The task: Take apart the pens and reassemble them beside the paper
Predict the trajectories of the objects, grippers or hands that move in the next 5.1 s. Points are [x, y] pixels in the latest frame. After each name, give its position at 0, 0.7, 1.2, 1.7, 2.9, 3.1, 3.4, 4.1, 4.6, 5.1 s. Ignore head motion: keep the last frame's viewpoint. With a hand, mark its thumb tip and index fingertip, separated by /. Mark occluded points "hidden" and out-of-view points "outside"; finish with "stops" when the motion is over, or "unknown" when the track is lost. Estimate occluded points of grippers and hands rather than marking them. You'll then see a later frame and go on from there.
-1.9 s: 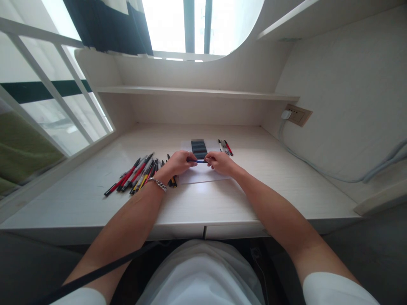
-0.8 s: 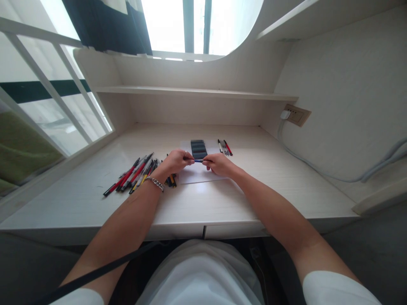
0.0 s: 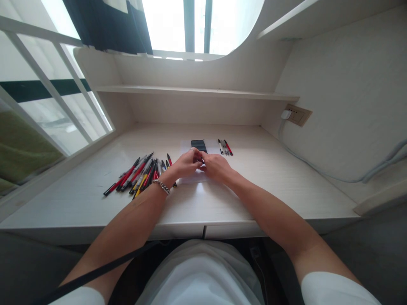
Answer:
blue pen: [201, 162] [230, 150] [229, 151] [217, 151] [210, 155] [210, 155] [212, 154] [208, 152] [204, 155] [202, 155]
left hand: [204, 163]/[203, 158] [197, 157]/[196, 158] [193, 158]/[194, 158] [186, 164]/[189, 158] [190, 166]/[192, 161] [190, 166]/[191, 161] [189, 165]/[192, 161] [197, 158]/[197, 156] [195, 158]/[196, 157] [194, 155]/[194, 149]
right hand: [201, 167]/[199, 153] [233, 128]/[226, 141] [231, 128]/[224, 141] [218, 138]/[212, 150] [199, 158]/[200, 160] [199, 158]/[200, 159] [199, 156]/[201, 157] [215, 138]/[215, 148] [211, 144]/[211, 154] [213, 159]/[210, 159]

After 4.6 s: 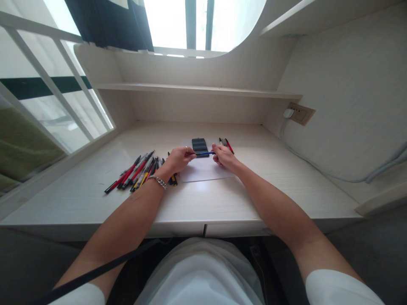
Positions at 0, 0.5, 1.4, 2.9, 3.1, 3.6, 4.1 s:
blue pen: [205, 153] [202, 153] [234, 147] [230, 146] stops
left hand: [195, 156]/[196, 156] [194, 153]/[194, 147] [195, 156]/[195, 153] [192, 153]/[191, 153] [182, 148]/[181, 149] [137, 165]/[131, 167] unknown
right hand: [211, 142]/[211, 152] [213, 157]/[211, 157] [237, 152]/[237, 151] [232, 145]/[232, 146] [221, 149]/[220, 151] [209, 163]/[208, 165] [208, 164]/[207, 165]

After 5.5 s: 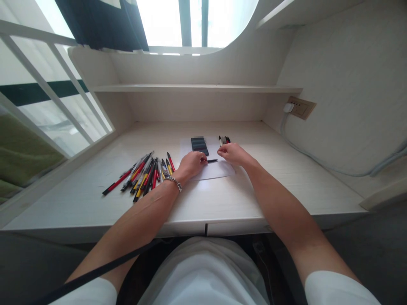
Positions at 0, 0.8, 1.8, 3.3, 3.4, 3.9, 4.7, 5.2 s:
red pen barrel: [203, 162] [199, 164] [198, 155] stops
left hand: [206, 162]/[207, 162] [197, 158]/[198, 159] [200, 157]/[200, 156] [199, 157]/[198, 160] [199, 157]/[198, 162] [199, 159]/[198, 158] [201, 158]/[198, 163] [199, 160]/[198, 159]
right hand: [218, 153]/[217, 154] [212, 162]/[210, 162] [208, 152]/[211, 158] [208, 157]/[207, 157] [208, 158]/[207, 156] [205, 156]/[206, 159] [207, 160]/[206, 158] [206, 154]/[208, 160]

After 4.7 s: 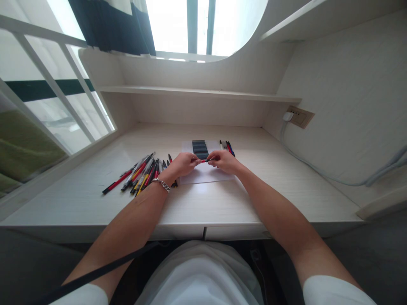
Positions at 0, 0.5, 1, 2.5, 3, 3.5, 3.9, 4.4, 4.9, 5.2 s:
black pen grip section: [209, 160] [209, 160] [209, 161] [209, 162] [209, 162] [212, 160] [214, 158] [218, 157] [214, 156] [210, 159]
left hand: [202, 161]/[199, 166] [200, 163]/[199, 162] [201, 161]/[198, 166] [201, 164]/[200, 164] [201, 162]/[199, 165] [198, 164]/[205, 162] [195, 165]/[203, 162] stops
right hand: [208, 163]/[207, 161] [207, 157]/[209, 163] [208, 163]/[207, 161] [206, 158]/[207, 163] [207, 163]/[206, 163] [207, 164]/[206, 161] [209, 162]/[208, 159] [216, 161]/[213, 157] [215, 158]/[210, 156] [212, 159]/[208, 157]

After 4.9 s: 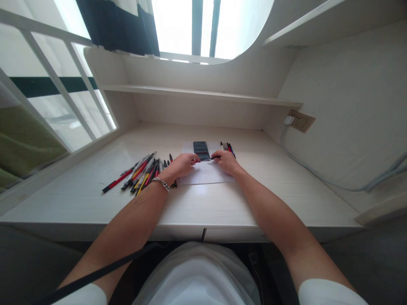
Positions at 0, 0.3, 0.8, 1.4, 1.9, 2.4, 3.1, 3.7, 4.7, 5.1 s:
red pen barrel: [195, 162] [195, 162] [195, 162] [194, 160] [195, 160] [198, 162] [194, 157] [203, 163] [200, 160] [203, 161]
thin ink refill: [204, 161] [203, 161] [203, 162] [202, 160] [202, 160] [206, 162] [210, 168] hidden [209, 168] [209, 168]
left hand: [192, 166]/[199, 162] [192, 166]/[200, 163] [193, 166]/[200, 163] [191, 165]/[198, 161] [191, 165]/[199, 162] [196, 165]/[203, 163] [196, 159]/[199, 159] [205, 163]/[206, 166] [200, 162]/[202, 160] [205, 166]/[207, 163]
right hand: [216, 159]/[211, 157] [213, 160]/[209, 158] [214, 156]/[211, 156] [216, 159]/[213, 159] [213, 162]/[211, 163] [212, 161]/[208, 162] [216, 165]/[215, 166] [204, 157]/[201, 166] [210, 171]/[205, 167] [208, 163]/[206, 162]

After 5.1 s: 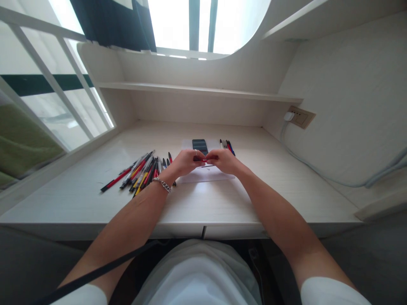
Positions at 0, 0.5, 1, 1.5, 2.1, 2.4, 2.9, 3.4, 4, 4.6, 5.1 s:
red pen barrel: [203, 159] [207, 170] [206, 172] [206, 172] [205, 172] [205, 166] [201, 151] [197, 146] [203, 155] [205, 158] [200, 150]
left hand: [204, 164]/[206, 161] [203, 173]/[205, 171] [198, 164]/[198, 165] [197, 161]/[201, 160] [197, 162]/[199, 163] [205, 161]/[205, 164] [201, 153]/[200, 150] [200, 150]/[200, 150] [204, 159]/[206, 159] [205, 162]/[206, 163] [204, 154]/[203, 154]
right hand: [208, 161]/[205, 160] [214, 170]/[213, 171] [217, 166]/[216, 168] [215, 168]/[215, 170] [215, 174]/[215, 170] [215, 168]/[214, 169] [209, 164]/[209, 163] [211, 164]/[210, 165] [213, 152]/[210, 152] [208, 158]/[206, 157] [212, 164]/[209, 165]

